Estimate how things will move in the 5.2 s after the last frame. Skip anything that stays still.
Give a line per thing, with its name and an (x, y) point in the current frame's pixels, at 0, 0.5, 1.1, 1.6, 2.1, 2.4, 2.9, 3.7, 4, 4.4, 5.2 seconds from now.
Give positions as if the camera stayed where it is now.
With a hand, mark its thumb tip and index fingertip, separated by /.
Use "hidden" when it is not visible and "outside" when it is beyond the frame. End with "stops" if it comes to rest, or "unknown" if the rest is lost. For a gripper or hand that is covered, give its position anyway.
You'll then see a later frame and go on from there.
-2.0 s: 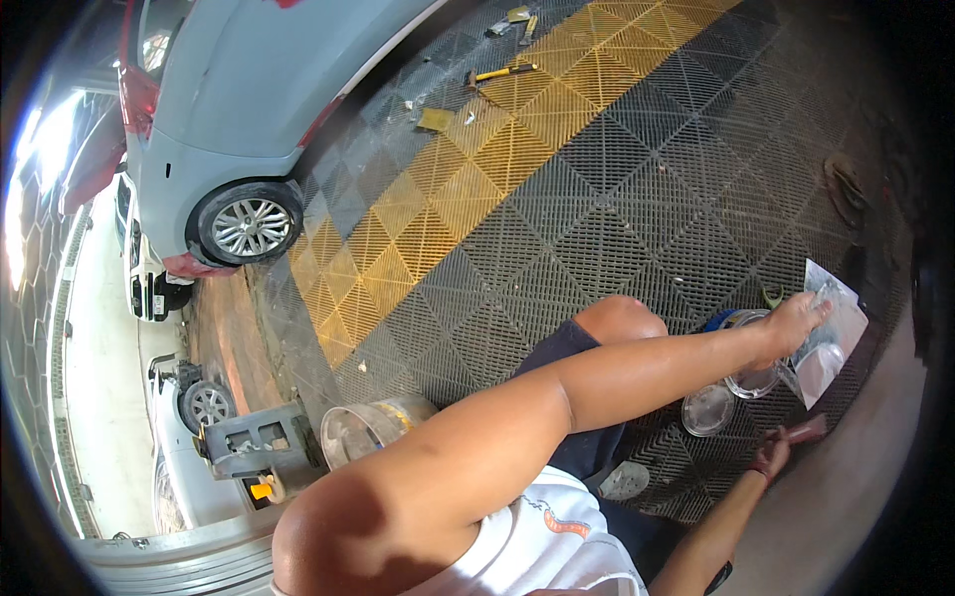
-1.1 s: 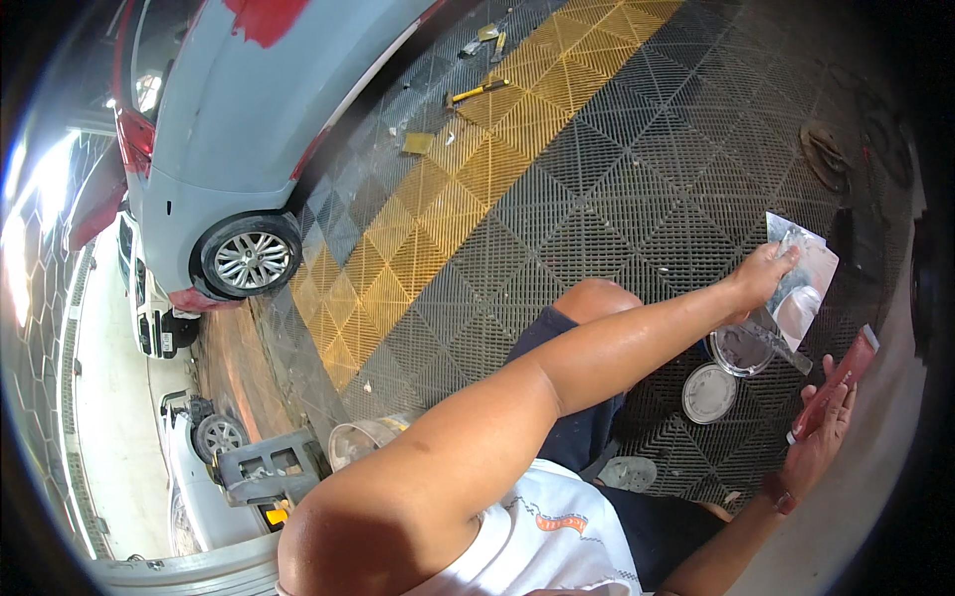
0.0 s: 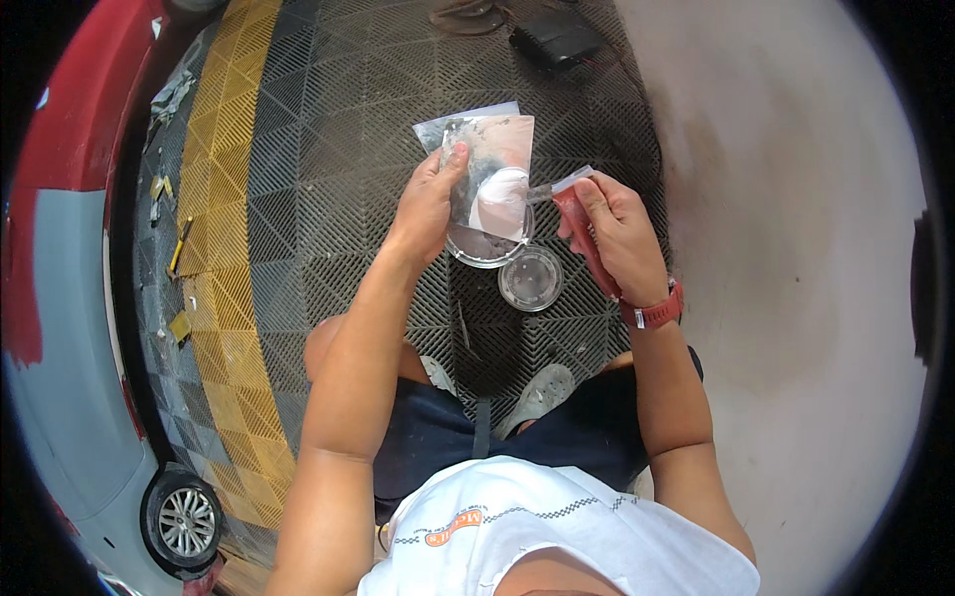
metal putty spreader with pink filler: (489, 176) (501, 186) (505, 187) (503, 186) (482, 164) (474, 163) (400, 288) hidden hidden hidden hidden
wide metal putty spreader: (463, 127) (483, 134) (491, 132) (493, 128) (458, 118) (459, 113) (424, 134) hidden hidden hidden hidden
red hardener tube: (586, 231) (578, 222) (579, 216) (577, 212) (618, 172) (603, 258) (613, 291) (642, 479) (642, 479) (642, 479) hidden
left hand: (459, 141)/(483, 144) (475, 147)/(495, 155) (469, 143)/(497, 155) (466, 144)/(498, 152) (439, 136)/(472, 138) (422, 137)/(461, 129) (294, 254)/(376, 209) unknown
right hand: (581, 178)/(560, 197) (555, 186)/(542, 191) (553, 184)/(533, 181) (557, 177)/(535, 170) (607, 151)/(608, 143) (600, 221)/(607, 218) (481, 106)/(479, 86) unknown

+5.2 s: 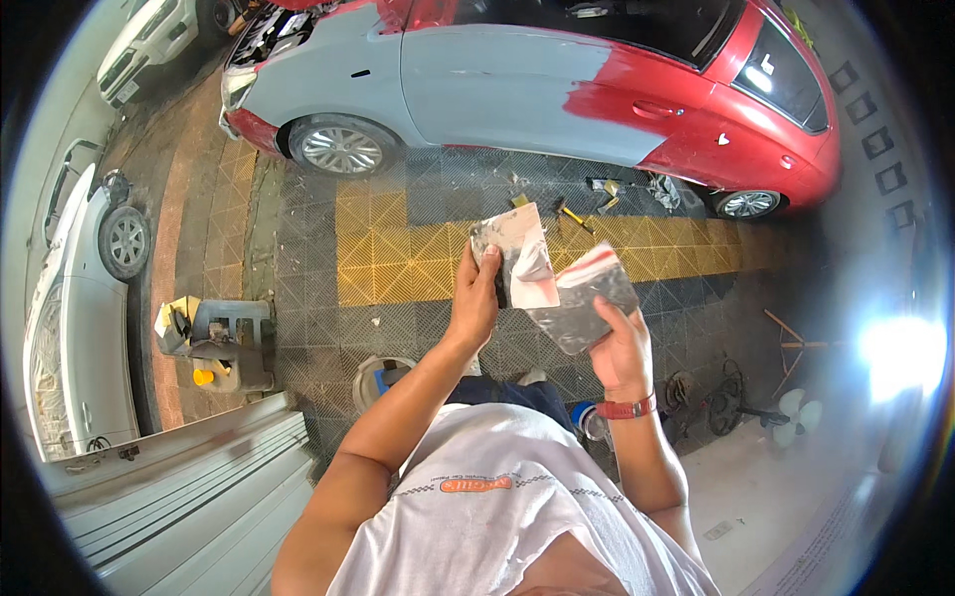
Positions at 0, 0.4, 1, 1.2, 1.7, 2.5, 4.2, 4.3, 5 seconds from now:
metal putty spreader with pink filler: (516, 258) (537, 278) (509, 230) (511, 221) (521, 232) (492, 236) (481, 251) (488, 254) (449, 235)
wide metal putty spreader: (582, 301) (614, 272) (582, 259) (568, 277) (586, 249) (546, 290) (528, 282) (539, 271) (536, 270)
left hand: (493, 245)/(494, 232) (518, 248)/(532, 246) (484, 222)/(480, 209) (489, 218)/(490, 206) (504, 218)/(502, 207) (467, 231)/(471, 217) (447, 251)/(450, 231) (458, 250)/(461, 230) (416, 235)/(422, 220)
right hand: (586, 309)/(581, 279) (622, 256)/(611, 229) (590, 289)/(553, 274) (585, 294)/(559, 264) (605, 274)/(575, 244) (576, 309)/(539, 284) (556, 308)/(515, 286) (560, 299)/(525, 269) (555, 303)/(507, 285)

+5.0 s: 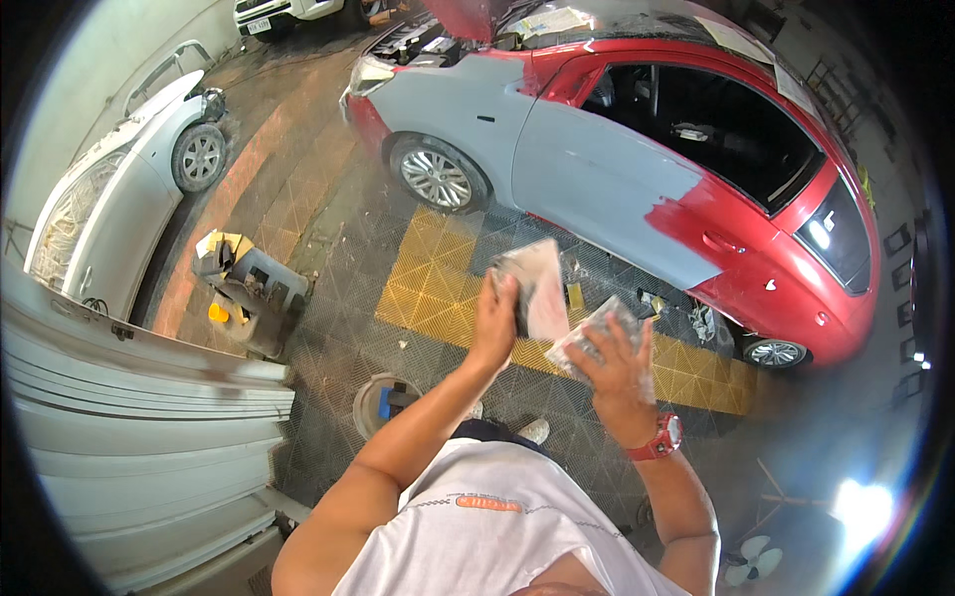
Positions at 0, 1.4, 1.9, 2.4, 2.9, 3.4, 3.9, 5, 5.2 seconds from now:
metal putty spreader with pink filler: (533, 288) (575, 327) (549, 298) (556, 305) (571, 297) (573, 316) (556, 288) (592, 320) (590, 325)
wide metal putty spreader: (595, 340) (623, 308) (575, 344) (605, 330) (600, 333) (623, 330) (595, 372) (630, 339) (669, 333)
left hand: (509, 276)/(513, 267) (554, 302)/(558, 288) (529, 285)/(534, 274) (540, 290)/(544, 279) (557, 287)/(564, 283) (558, 298)/(567, 288) (531, 275)/(534, 264) (579, 302)/(581, 292) (577, 308)/(575, 296)
right hand: (600, 372)/(569, 344) (631, 333)/(623, 291) (590, 369)/(570, 333) (619, 360)/(598, 317) (603, 369)/(573, 339) (625, 352)/(622, 311) (602, 366)/(603, 341) (621, 372)/(618, 336) (658, 364)/(654, 329)

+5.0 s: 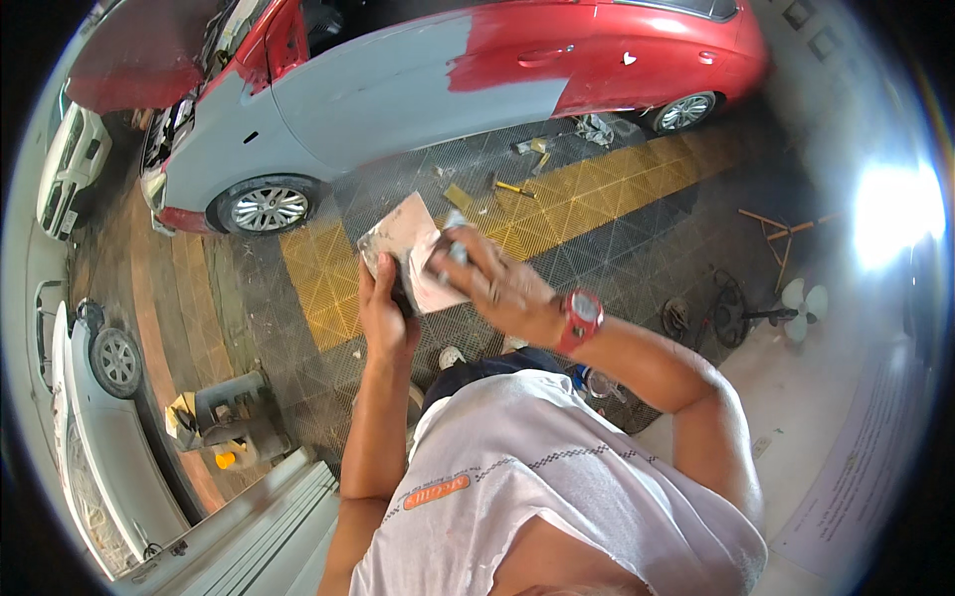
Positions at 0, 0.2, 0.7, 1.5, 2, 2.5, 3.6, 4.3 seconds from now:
metal putty spreader with pink filler: (413, 255) (421, 256) (473, 223) (510, 207) (473, 196) (517, 202) (495, 186) (491, 189)
wide metal putty spreader: (452, 250) (492, 209) (564, 181) (560, 173) (559, 209) (573, 157) (560, 205) (559, 214)
left hand: (381, 255)/(385, 238) (391, 257)/(388, 242) (449, 216)/(443, 203) (486, 192)/(481, 182) (446, 193)/(443, 181) (495, 185)/(475, 180) (471, 186)/(466, 175) (472, 189)/(465, 177)
right hand: (474, 284)/(430, 263) (509, 246)/(465, 222) (571, 209)/(549, 179) (579, 198)/(558, 162) (567, 202)/(565, 190) (574, 183)/(551, 162) (576, 215)/(551, 194) (586, 224)/(552, 211)

